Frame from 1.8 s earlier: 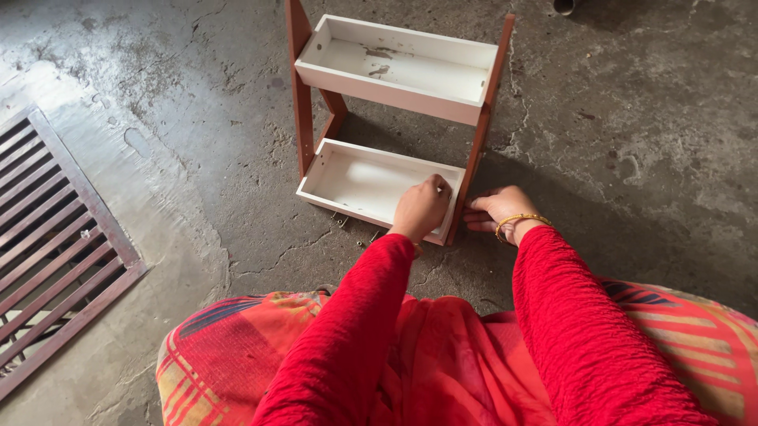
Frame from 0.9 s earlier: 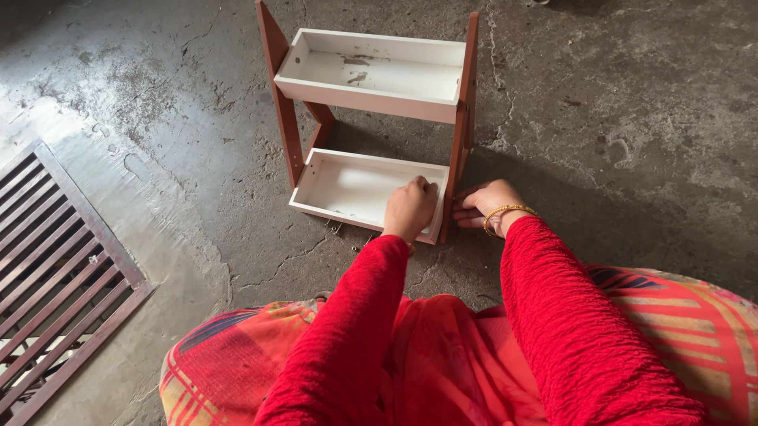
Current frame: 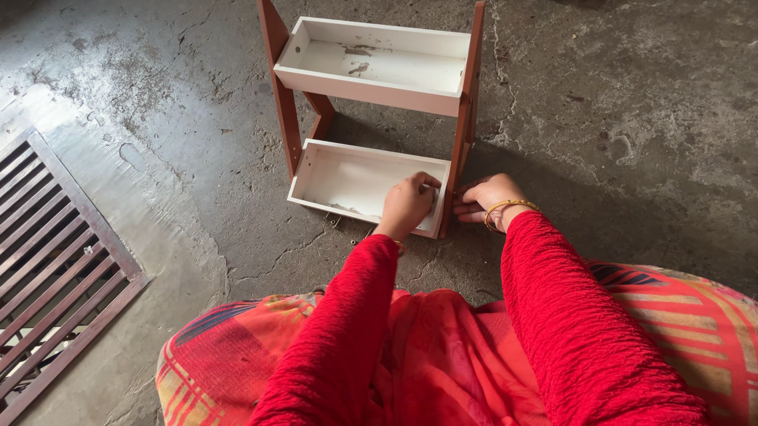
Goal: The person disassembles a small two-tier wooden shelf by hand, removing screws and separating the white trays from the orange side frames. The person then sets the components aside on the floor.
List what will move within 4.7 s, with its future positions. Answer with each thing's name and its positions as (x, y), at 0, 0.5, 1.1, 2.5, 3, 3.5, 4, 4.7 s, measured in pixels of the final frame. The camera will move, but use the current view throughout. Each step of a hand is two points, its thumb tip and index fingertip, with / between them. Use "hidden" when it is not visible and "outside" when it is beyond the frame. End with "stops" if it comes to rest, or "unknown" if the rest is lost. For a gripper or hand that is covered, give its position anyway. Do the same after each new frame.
white tray with chipped paint: (374, 63) (374, 63) (374, 63) (374, 63) (374, 63) (374, 63) (374, 63) (389, 70)
left hand: (431, 189)/(436, 185) (437, 189)/(436, 187) (439, 179)/(433, 194) (435, 190)/(439, 185) (435, 185)/(436, 189) (426, 168)/(424, 177) (417, 178)/(418, 189) (408, 201)/(403, 211)
right hand: (465, 195)/(460, 192) (467, 195)/(461, 193) (466, 196)/(462, 194) (466, 190)/(464, 191) (464, 192)/(464, 192) (459, 192)/(460, 197) (460, 182)/(456, 173) (457, 185)/(474, 170)

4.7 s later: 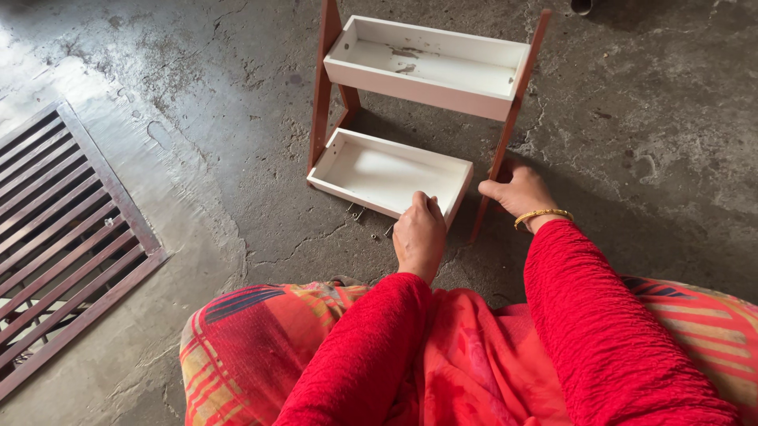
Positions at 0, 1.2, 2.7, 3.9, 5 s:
white tray with chipped paint: (428, 66) (426, 65) (426, 65) (413, 80) (412, 89)
plain white tray: (390, 178) (388, 174) (436, 166) stops
orange wooden side frame: (509, 128) (508, 126) (501, 140) (487, 155) (486, 165)
left hand: (434, 198)/(427, 208) (457, 195)/(456, 204) (517, 112)/(497, 84) (487, 114)/(491, 117) (472, 136)/(483, 133)
right hand: (481, 187)/(498, 174) (509, 206)/(504, 205) (532, 115)/(522, 116) (508, 126)/(503, 131) (489, 147)/(502, 137)

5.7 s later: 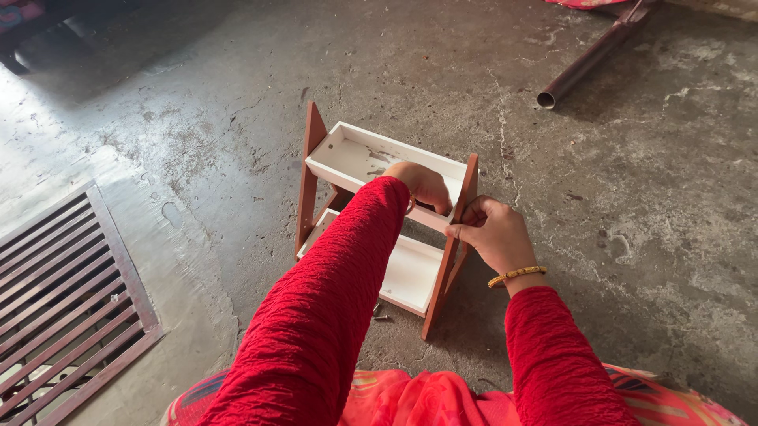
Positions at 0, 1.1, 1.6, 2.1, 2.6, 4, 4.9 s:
white tray with chipped paint: (385, 170) (382, 171) (378, 170) (379, 181) (376, 182) (378, 176) (394, 196)
orange wooden side frame: (452, 245) (449, 245) (445, 245) (433, 265) (428, 266) (432, 262) (493, 221)
orange wooden side frame: (309, 180) (309, 180) (309, 180) (311, 168) (308, 166) (303, 173) (303, 252)
left hand: (437, 214)/(440, 212) (434, 219)/(436, 219) (426, 216)/(437, 213) (423, 242)/(425, 239) (415, 237)/(406, 236) (427, 235)/(430, 232) (476, 204)/(478, 192)
right hand: (449, 232)/(464, 224) (460, 227)/(459, 225) (458, 228)/(456, 226) (444, 254)/(453, 253) (440, 256)/(451, 255) (446, 246)/(460, 234) (495, 205)/(490, 188)

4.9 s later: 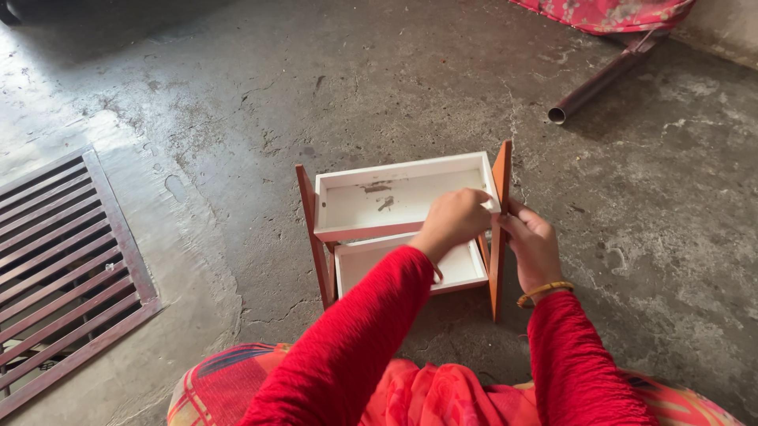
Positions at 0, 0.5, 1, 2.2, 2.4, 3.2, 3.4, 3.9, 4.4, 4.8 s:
orange wooden side frame: (499, 230) (480, 234) (483, 235) (488, 235) (489, 235) (489, 235) (490, 235) (490, 234) (491, 235) (495, 228)
orange wooden side frame: (316, 240) (303, 235) (298, 231) stops
left hand: (483, 212)/(485, 201) (473, 216)/(465, 209) (472, 200)/(469, 197) (469, 199)/(467, 194) (468, 190)/(462, 196) (467, 201)/(465, 193) (468, 192)/(458, 202) (467, 205)/(466, 196) (470, 193)/(465, 193) (465, 191)/(462, 191)
right hand: (503, 215)/(499, 199) (510, 204)/(501, 203) (499, 200)/(492, 197) (493, 198)/(486, 199) (492, 197)/(486, 199) (491, 198)/(486, 199) (490, 198)/(485, 198) (489, 198)/(484, 196) stops

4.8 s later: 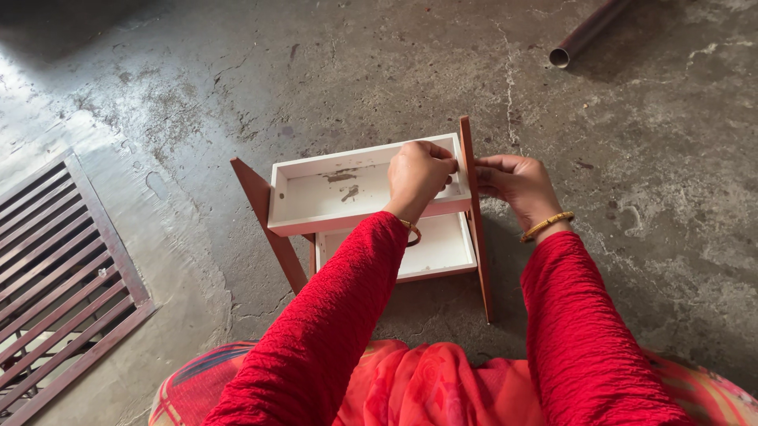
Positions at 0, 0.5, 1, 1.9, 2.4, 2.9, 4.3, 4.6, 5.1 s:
white tray with chipped paint: (368, 183) (383, 204) (383, 204) (383, 204) (383, 204) (383, 204) (383, 204) (383, 204) (392, 182)
plain white tray: (415, 248) (415, 248) (415, 248) (395, 249) (398, 251) (510, 288) (552, 209) (549, 214) (549, 214)
orange wooden side frame: (476, 218) (481, 237) (481, 237) (481, 237) (481, 237) (481, 237) (481, 237) (481, 237) (495, 238)
orange wooden side frame: (272, 227) (279, 252) (279, 252) (279, 252) (297, 221) (295, 220) (301, 220) (297, 244) (297, 244)
left hand: (452, 163)/(450, 163) (446, 154)/(441, 152) (385, 306)/(387, 301) (376, 274)/(375, 259) (313, 230)/(308, 221) (319, 223)/(315, 214) (345, 244)/(299, 223) (444, 216)/(431, 216) (467, 172)/(475, 178)
right hand: (479, 168)/(472, 163) (512, 152)/(507, 153) (412, 312)/(412, 310) (439, 276)/(433, 250) (422, 276)/(429, 273) (562, 276)/(582, 276) (530, 223)/(532, 226) (542, 163)/(513, 181) (507, 191)/(500, 184)

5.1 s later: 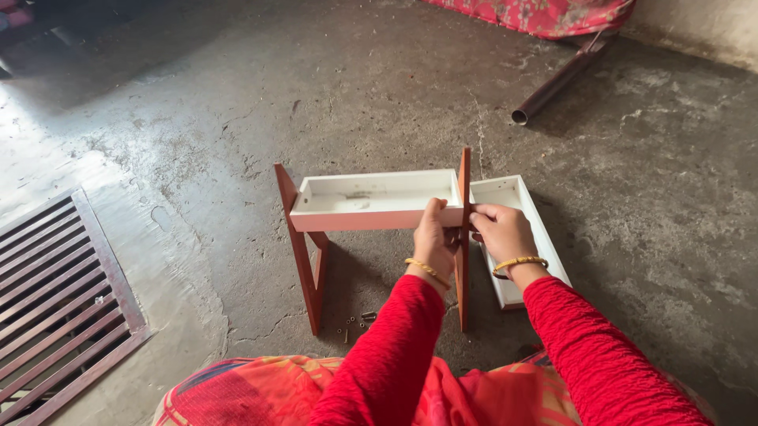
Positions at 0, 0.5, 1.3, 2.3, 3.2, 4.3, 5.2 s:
orange wooden side frame: (463, 239) (452, 241) (435, 255) (427, 255) (423, 258) (418, 259) (415, 257)
orange wooden side frame: (302, 246) (302, 246) (277, 246) (283, 242) stops
left hand: (441, 199)/(447, 205) (429, 213)/(436, 214) (433, 227)/(445, 228) (453, 220)/(445, 219) (447, 219)/(440, 213) (446, 226)/(432, 214) (444, 225)/(433, 217)
right hand: (474, 214)/(468, 209) (464, 214)/(459, 217) (446, 214)/(463, 211) stops

